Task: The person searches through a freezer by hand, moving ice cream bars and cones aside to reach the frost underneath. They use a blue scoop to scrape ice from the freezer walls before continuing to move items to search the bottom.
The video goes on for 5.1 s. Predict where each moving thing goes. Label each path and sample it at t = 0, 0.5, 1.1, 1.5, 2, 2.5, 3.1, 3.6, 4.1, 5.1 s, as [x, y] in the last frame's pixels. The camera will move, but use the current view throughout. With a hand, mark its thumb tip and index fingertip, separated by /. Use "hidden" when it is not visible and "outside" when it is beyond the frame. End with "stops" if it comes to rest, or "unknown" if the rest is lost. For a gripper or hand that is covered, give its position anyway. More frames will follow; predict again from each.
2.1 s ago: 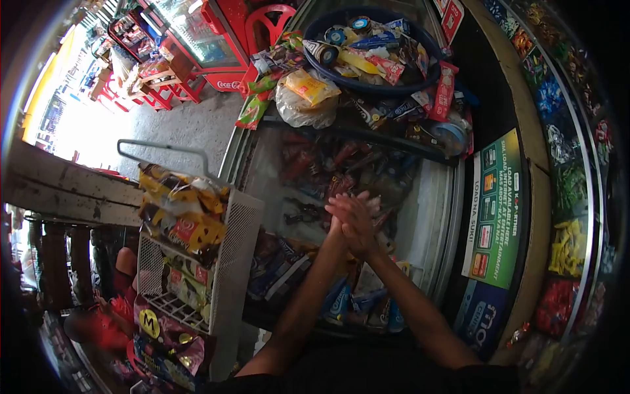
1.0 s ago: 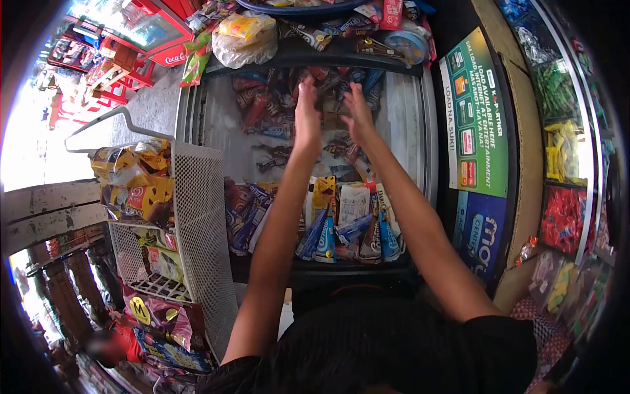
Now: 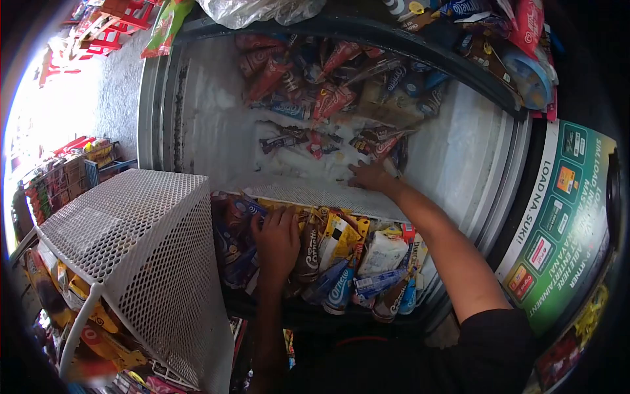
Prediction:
blue-wrapped ice cream cone: [366, 169] [410, 153] hidden hidden hidden hidden hidden hidden hidden hidden
left hand: [294, 219]/[291, 211] [300, 221]/[295, 206] [274, 297]/[271, 284] [292, 308]/[283, 292] [292, 302]/[281, 283] [292, 302]/[283, 283] [292, 309]/[281, 293] [288, 306]/[275, 292] [287, 301]/[276, 286] [290, 301]/[278, 286]
right hand: [361, 182]/[353, 177] [410, 168]/[411, 147] unknown

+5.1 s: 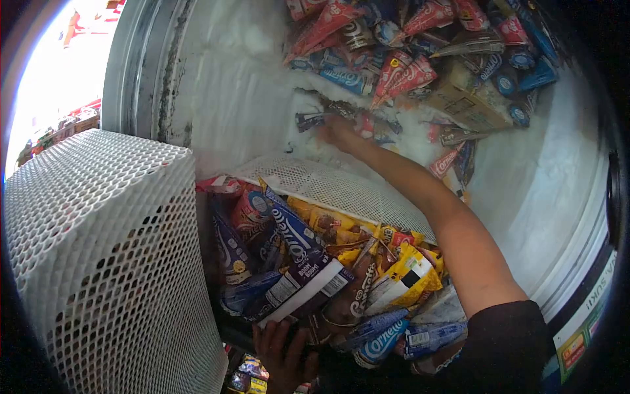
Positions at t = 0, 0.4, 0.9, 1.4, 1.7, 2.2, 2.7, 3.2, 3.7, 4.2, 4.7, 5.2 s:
green and red watermelon ice pop packet: hidden hidden hidden hidden hidden hidden hidden [339, 129] [415, 167] [495, 340] outside outside
left hand: [314, 351]/[300, 329] [311, 345]/[300, 323] [309, 344]/[304, 329] [308, 345]/[299, 331] [312, 345]/[301, 330] [303, 334]/[294, 319] [307, 333]/[302, 320] [312, 344]/[303, 329] [317, 379]/outside outside outside outside
right hand: [322, 124]/[318, 121] [325, 100]/[321, 99] [331, 102]/[328, 102] [335, 107]/[332, 105] [337, 117]/[341, 109] [345, 124]/[347, 112] [339, 121]/[348, 114] [353, 148]/[351, 143] [484, 213]/[456, 193] unknown

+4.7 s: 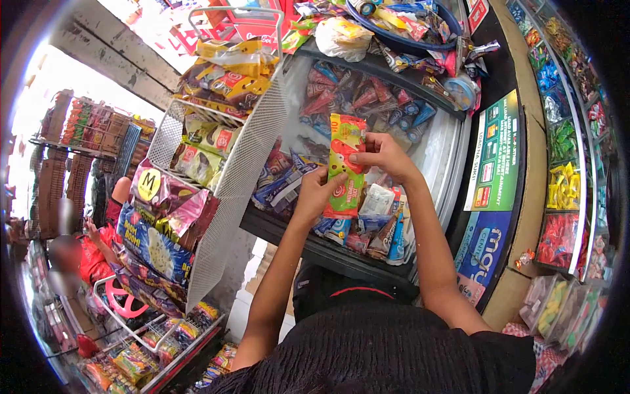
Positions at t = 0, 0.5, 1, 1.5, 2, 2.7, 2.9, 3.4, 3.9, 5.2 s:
green and red watermelon ice pop packet: [345, 165] [320, 160] [303, 183] [312, 180] [338, 130] [306, 33] [306, 46] [306, 46] [306, 46] hidden
left hand: [346, 176]/[347, 170] [319, 175]/[318, 170] [291, 169]/[299, 168] [300, 161]/[308, 161] [310, 186]/[295, 172] [298, 210]/[296, 202] stops
right hand: [352, 157]/[350, 148] [329, 198]/[327, 192] [323, 209]/[320, 203] [329, 205]/[325, 198] [349, 145]/[345, 144] [300, 43]/[310, 29] [316, 77]/[321, 59] [389, 169]/[388, 166] [340, 161]/[338, 162] [302, 155]/[299, 152]

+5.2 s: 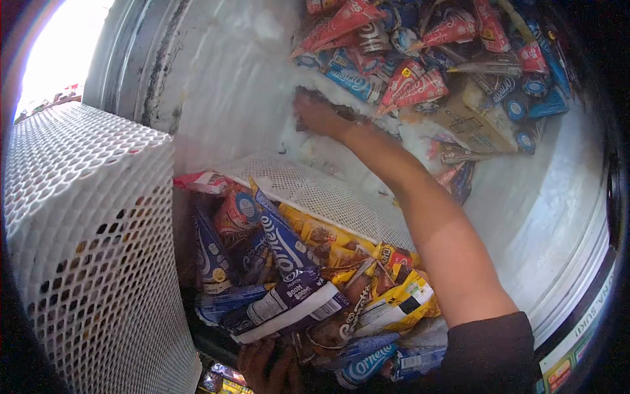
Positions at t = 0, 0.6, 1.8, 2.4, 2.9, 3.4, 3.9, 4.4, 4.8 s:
purple and white ice cream bar: [305, 122] [309, 124] [393, 170] [425, 158] [432, 170] stops
clump of white frost: hidden hidden hidden hidden hidden hidden hidden [428, 205] [430, 165]
right hand: [307, 123]/[301, 116] [312, 124]/[301, 112] [401, 193]/[388, 183] [389, 185]/[386, 181] [420, 208]/[416, 207] [393, 185]/[383, 173] [392, 206]/[383, 198] [421, 213]/[415, 209] [425, 179]/[412, 171]

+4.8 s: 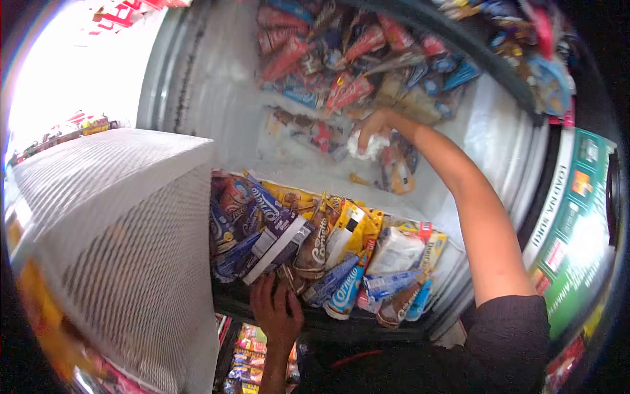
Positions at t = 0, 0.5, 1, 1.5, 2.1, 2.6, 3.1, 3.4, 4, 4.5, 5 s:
left hand: [289, 293]/[283, 281] [290, 304]/[283, 294] [291, 301]/[281, 290] [290, 301]/[280, 285] [291, 301]/[281, 287] [290, 304]/[282, 292] [286, 314]/[280, 307] [306, 342]/[302, 334] [496, 264]/[478, 208] [525, 246]/[495, 212] [444, 158]/[410, 150]

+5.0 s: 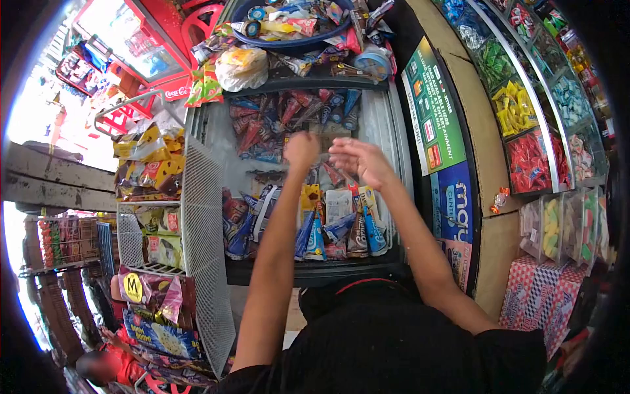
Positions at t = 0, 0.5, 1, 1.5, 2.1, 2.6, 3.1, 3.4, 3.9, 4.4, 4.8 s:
left hand: [314, 130]/[307, 139] [302, 133]/[324, 137] [290, 137]/[309, 138] [289, 144]/[303, 142] [253, 190]/[261, 208] [262, 156]/[270, 175] [252, 149]/[260, 167] [299, 146]/[297, 150] [319, 173]/[318, 171] [317, 171]/[316, 173] [318, 175]/[318, 177]
right hand: [349, 143]/[336, 143] [376, 122]/[362, 119] [385, 135]/[366, 133] [379, 140]/[367, 144] [388, 115]/[390, 130] [383, 124]/[389, 133] [383, 124]/[389, 133] stops

